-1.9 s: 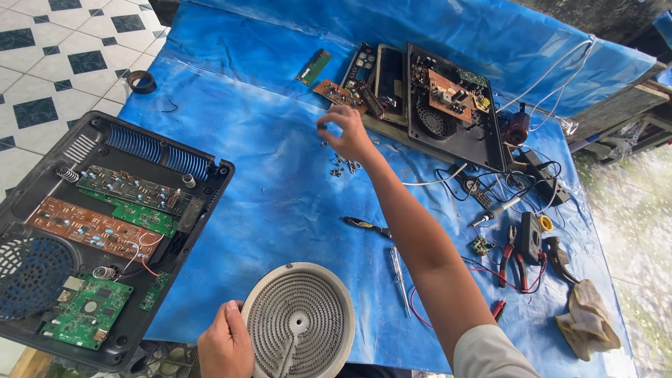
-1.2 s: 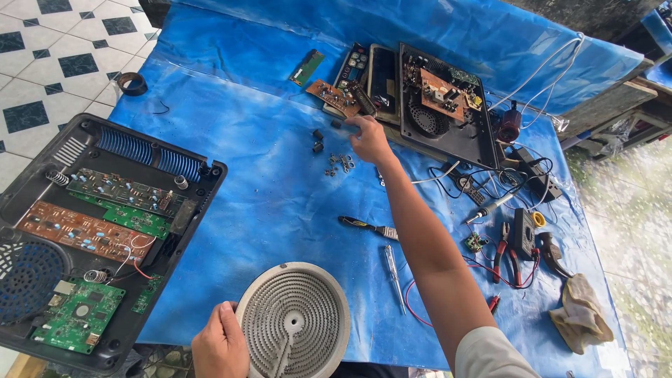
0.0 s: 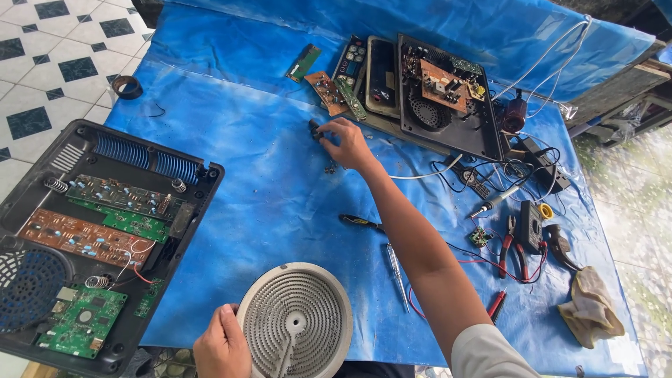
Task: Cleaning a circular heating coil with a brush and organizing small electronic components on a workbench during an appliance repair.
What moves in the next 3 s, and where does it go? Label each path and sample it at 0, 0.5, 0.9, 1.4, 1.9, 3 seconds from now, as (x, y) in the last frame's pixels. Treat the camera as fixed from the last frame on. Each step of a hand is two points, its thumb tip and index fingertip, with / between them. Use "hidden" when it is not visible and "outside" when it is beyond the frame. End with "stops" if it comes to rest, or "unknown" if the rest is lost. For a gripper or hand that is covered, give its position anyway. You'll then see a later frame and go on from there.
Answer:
round heating coil plate: (294, 321) (295, 321) (294, 322) (318, 320) (312, 317) (312, 315)
left hand: (224, 308)/(240, 313) (225, 308)/(240, 312) (231, 304)/(242, 316) (275, 309)/(273, 314) (267, 307)/(267, 311) (269, 307)/(269, 309)
right hand: (320, 142)/(316, 133) (327, 131)/(322, 122) (333, 163)/(333, 142) (369, 218)/(368, 206) (392, 142)/(392, 140) (401, 156)/(399, 155)

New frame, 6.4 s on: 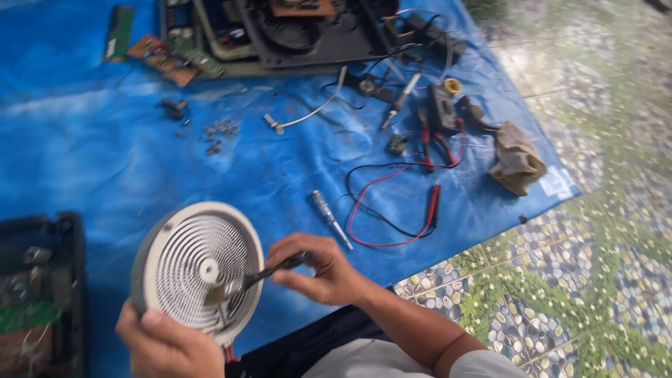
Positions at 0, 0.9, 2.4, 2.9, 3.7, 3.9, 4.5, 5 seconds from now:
round heating coil plate: hidden (196, 265) (220, 271) (221, 269) (219, 272) (218, 272) (209, 281) (213, 268)
black-handled paintbrush: (255, 277) (287, 254) (291, 249) (290, 248) (288, 248) (296, 231) (290, 249) (279, 256)
right hand: (275, 279)/(269, 263) (296, 249)/(285, 251) (303, 251)/(291, 252) (300, 255)/(291, 256) (303, 248)/(292, 251) (305, 238)/(295, 236) (300, 248)/(290, 251) (297, 253)/(286, 255)

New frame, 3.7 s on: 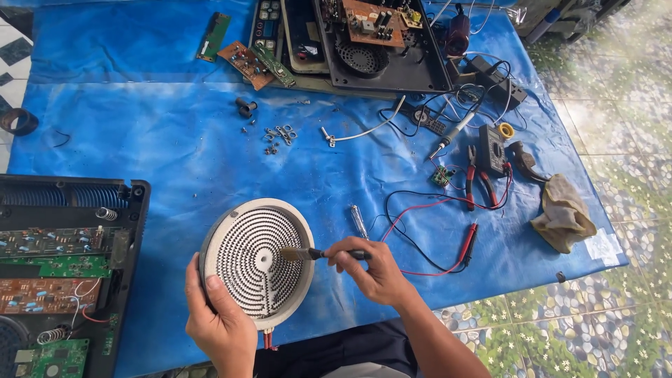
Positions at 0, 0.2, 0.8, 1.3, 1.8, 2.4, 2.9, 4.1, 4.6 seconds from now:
round heating coil plate: (259, 261) (259, 262) (251, 268) (260, 255) (268, 246) (274, 243) (269, 246) (279, 243) (281, 247)
black-handled paintbrush: (323, 254) (334, 240) (324, 256) (312, 261) (334, 257) (314, 282) (326, 265) (325, 283) (335, 247)
left hand: (209, 282)/(196, 260) (209, 282)/(194, 260) (206, 272)/(194, 245) (227, 247)/(223, 217) (243, 229)/(241, 198) (260, 209)/(266, 183) (255, 213)/(260, 185) (273, 214)/(276, 187) (275, 217)/(277, 188)
right hand: (342, 256)/(330, 257) (345, 247)/(335, 243) (338, 255)/(327, 256) (335, 260)/(323, 259) (346, 251)/(334, 256) (337, 278)/(325, 280) (338, 268)/(328, 271) (345, 271)/(335, 274) (349, 253)/(339, 253)

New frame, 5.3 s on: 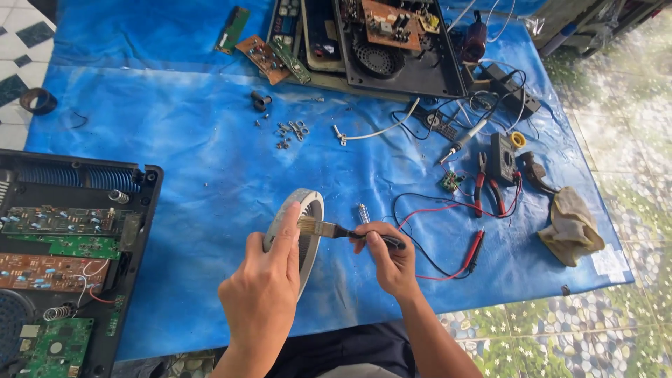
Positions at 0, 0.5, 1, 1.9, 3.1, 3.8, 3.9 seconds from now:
round heating coil plate: (297, 244) (292, 252) (272, 272) stops
black-handled paintbrush: (350, 233) (352, 246) (346, 243) (338, 271) (338, 265) (342, 285) (342, 270)
left hand: (294, 238)/(296, 207) (286, 258)/(286, 226) (248, 285)/(245, 256) (231, 294)/(223, 269) (232, 295)/(227, 269) (235, 295)/(229, 270) (238, 295)/(233, 271)
right hand: (374, 238)/(359, 236) (372, 241)/(357, 243) (367, 246)/(352, 245) (344, 270)/(334, 268) (350, 273)/(337, 277) (350, 275)/(338, 283) (353, 273)/(341, 281)

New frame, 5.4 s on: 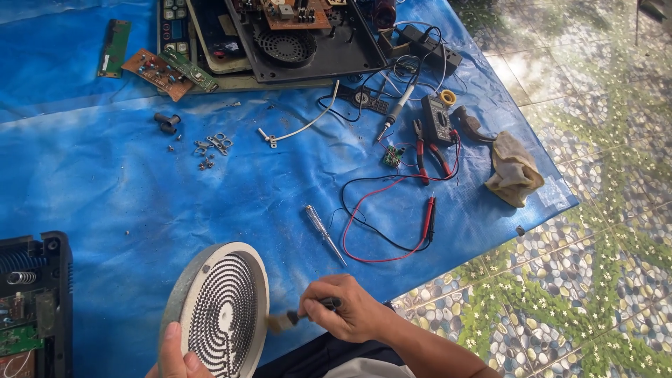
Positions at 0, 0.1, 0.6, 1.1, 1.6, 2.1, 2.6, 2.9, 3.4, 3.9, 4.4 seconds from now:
round heating coil plate: (219, 314) (219, 316) (218, 319) (218, 320) (211, 324) (209, 326) (208, 322) (206, 326) (205, 325) (209, 319) (210, 308)
black-handled paintbrush: (301, 314) (301, 313) (306, 323) (297, 309) (289, 299) (284, 317) (288, 303) (292, 294) (287, 290) (275, 283) (287, 283)
left hand: (187, 356)/(169, 329) (188, 355)/(171, 329) (185, 357)/(171, 332) (186, 359)/(174, 333) (182, 363)/(172, 334) (180, 361)/(167, 331) (182, 361)/(168, 333) (179, 362)/(165, 333) (177, 361)/(164, 331) (183, 352)/(173, 324) (190, 312)/(177, 281)
right hand: (307, 298)/(301, 309) (307, 302)/(301, 313) (309, 300)/(302, 312) (305, 296)/(297, 308) (299, 300)/(292, 304) (296, 306)/(289, 312) (296, 302)/(290, 305) (300, 298)/(292, 300) (294, 295)/(288, 298) (298, 290)/(285, 285) (292, 277)/(286, 281)

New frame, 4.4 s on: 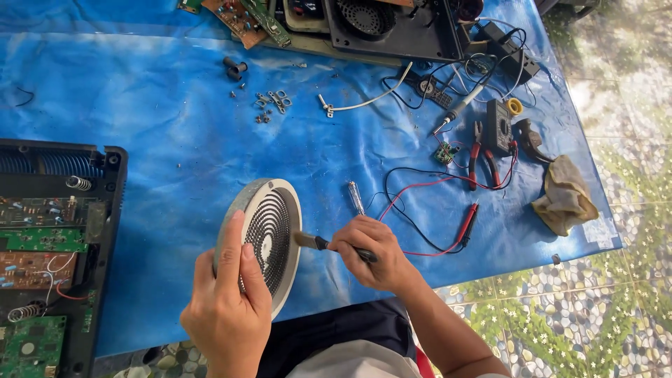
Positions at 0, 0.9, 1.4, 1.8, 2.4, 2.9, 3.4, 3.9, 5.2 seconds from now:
round heating coil plate: (260, 249) (273, 229) (297, 207) (290, 240) (277, 231) (298, 227) (290, 224) (282, 220) (292, 220)
black-handled paintbrush: (333, 246) (337, 255) (335, 241) (319, 251) (298, 256) (314, 224) (335, 216) (333, 211) (354, 242)
left hand: (242, 248)/(236, 216) (267, 201)/(263, 163) (254, 182)/(242, 143) (262, 257)/(279, 222) (297, 271)/(244, 205) (294, 233)/(265, 179) (274, 211)/(259, 163) (256, 201)/(254, 162) (272, 207)/(272, 168)
right hand: (339, 241)/(331, 244) (348, 237)/(335, 250) (346, 242)/(332, 243) (314, 248)/(308, 248) (283, 250)/(289, 246) (306, 229)/(300, 227) (340, 227)/(327, 212) (332, 221)/(323, 210) (352, 225)/(337, 236)

